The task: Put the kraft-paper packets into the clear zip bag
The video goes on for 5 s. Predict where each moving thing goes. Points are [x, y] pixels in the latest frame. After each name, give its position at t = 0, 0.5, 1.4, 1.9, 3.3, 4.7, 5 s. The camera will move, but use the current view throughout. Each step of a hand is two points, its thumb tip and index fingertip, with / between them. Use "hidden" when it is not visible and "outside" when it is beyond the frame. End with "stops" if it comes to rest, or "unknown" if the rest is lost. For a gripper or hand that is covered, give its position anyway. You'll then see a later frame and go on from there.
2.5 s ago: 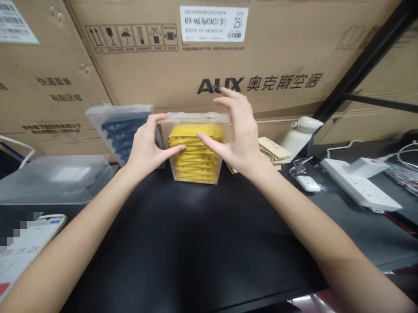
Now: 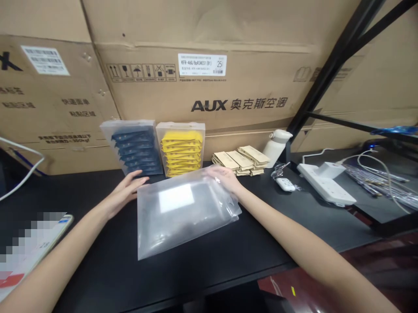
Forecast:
clear plastic bag with white label: [185, 211] [175, 189] [169, 185] [151, 171] [150, 171] [159, 180] [165, 192]
kraft-paper packet: [226, 160] [226, 160] [225, 159] [219, 157] [211, 169] [194, 183] [180, 203]
left hand: [147, 177]/[145, 170] [152, 183]/[151, 177] [147, 182]/[149, 175] [123, 172]/[125, 164] [119, 171]/[123, 167] [127, 174]/[134, 168] [137, 179]/[141, 169]
right hand: [207, 172]/[205, 171] [229, 162]/[222, 157] [223, 164]/[230, 156] [220, 164]/[227, 153] [212, 184]/[216, 182] [201, 191]/[203, 178] [195, 197]/[192, 192]

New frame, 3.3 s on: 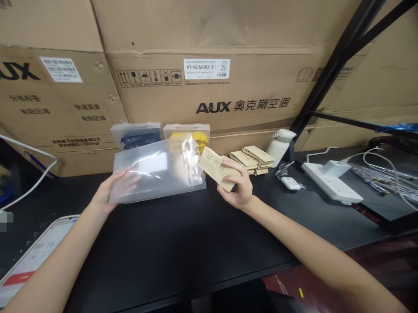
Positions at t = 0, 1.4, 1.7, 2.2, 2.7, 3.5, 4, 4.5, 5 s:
clear plastic bag with white label: [159, 171] [168, 180] [175, 192] [187, 202] [223, 248] [189, 194] [176, 184] stops
kraft-paper packet: [218, 169] [201, 183] [188, 203] [185, 208] [177, 219] [151, 198] [140, 190] stops
left hand: [128, 173]/[132, 169] [137, 175]/[142, 169] [146, 179]/[149, 170] [157, 183]/[160, 176] [185, 208]/[190, 196] [159, 185]/[162, 179] [147, 180]/[149, 174] stops
right hand: [219, 184]/[224, 181] [209, 190]/[210, 178] [203, 196]/[199, 191] [202, 200]/[192, 207] [194, 212]/[186, 190] [211, 184]/[208, 182] [227, 168]/[234, 154] [226, 170]/[229, 158] [228, 174]/[226, 164]

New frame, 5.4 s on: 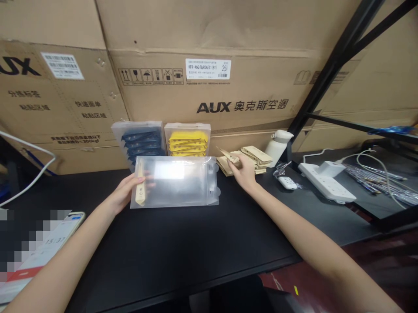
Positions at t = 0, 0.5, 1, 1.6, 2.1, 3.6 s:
clear plastic bag with white label: [176, 182] [168, 170] [175, 183] [186, 187] [222, 227] [218, 230]
kraft-paper packet: [140, 187] [129, 182] [139, 189] [149, 190] [173, 217] [169, 214]
kraft-paper packet: [229, 156] [227, 163] [210, 182] [201, 202] [193, 216] [187, 213]
left hand: [148, 178]/[150, 172] [136, 172]/[141, 168] [148, 179]/[150, 173] [158, 180]/[160, 178] [186, 202]/[187, 198] [181, 196]/[186, 197]
right hand: [229, 160]/[231, 157] [233, 156]/[235, 158] [213, 174]/[216, 172] [213, 199]/[199, 186] [199, 218]/[190, 198] [195, 208]/[189, 181]

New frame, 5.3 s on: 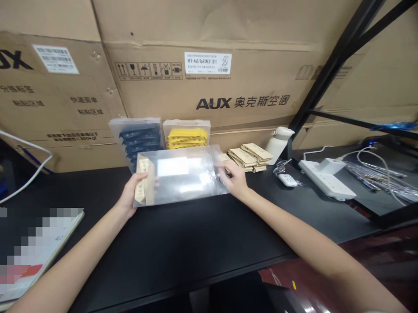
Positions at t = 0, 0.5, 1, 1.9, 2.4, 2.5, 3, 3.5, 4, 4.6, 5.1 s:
clear plastic bag with white label: [181, 177] [182, 176] [184, 178] [188, 183] [189, 183] [190, 184] [191, 184] [192, 184] stops
kraft-paper packet: hidden [140, 184] [141, 185] [144, 187] [146, 188] [147, 188] [148, 188] [151, 189] stops
kraft-paper packet: hidden [149, 183] [151, 185] [154, 187] [155, 188] [156, 187] [158, 188] [159, 188] stops
right hand: [220, 169]/[214, 169] [222, 172]/[221, 168] [225, 171]/[221, 167] [222, 164]/[225, 154] [224, 166]/[226, 152] [224, 165]/[227, 151] [223, 165]/[227, 152] [222, 166]/[225, 154] [222, 167]/[225, 153] [224, 166]/[228, 152] [226, 164]/[228, 150]

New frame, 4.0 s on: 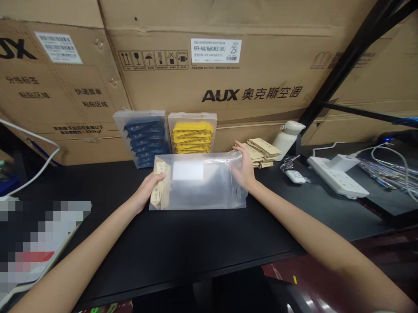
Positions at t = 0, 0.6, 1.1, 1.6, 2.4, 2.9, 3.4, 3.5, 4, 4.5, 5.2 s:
left hand: [166, 173]/[170, 172] [166, 174]/[171, 177] [166, 173]/[171, 178] [166, 173]/[170, 177] [167, 173]/[171, 176] [168, 173]/[172, 174] [168, 173]/[172, 175] [168, 173]/[172, 175] [169, 173]/[173, 177] stops

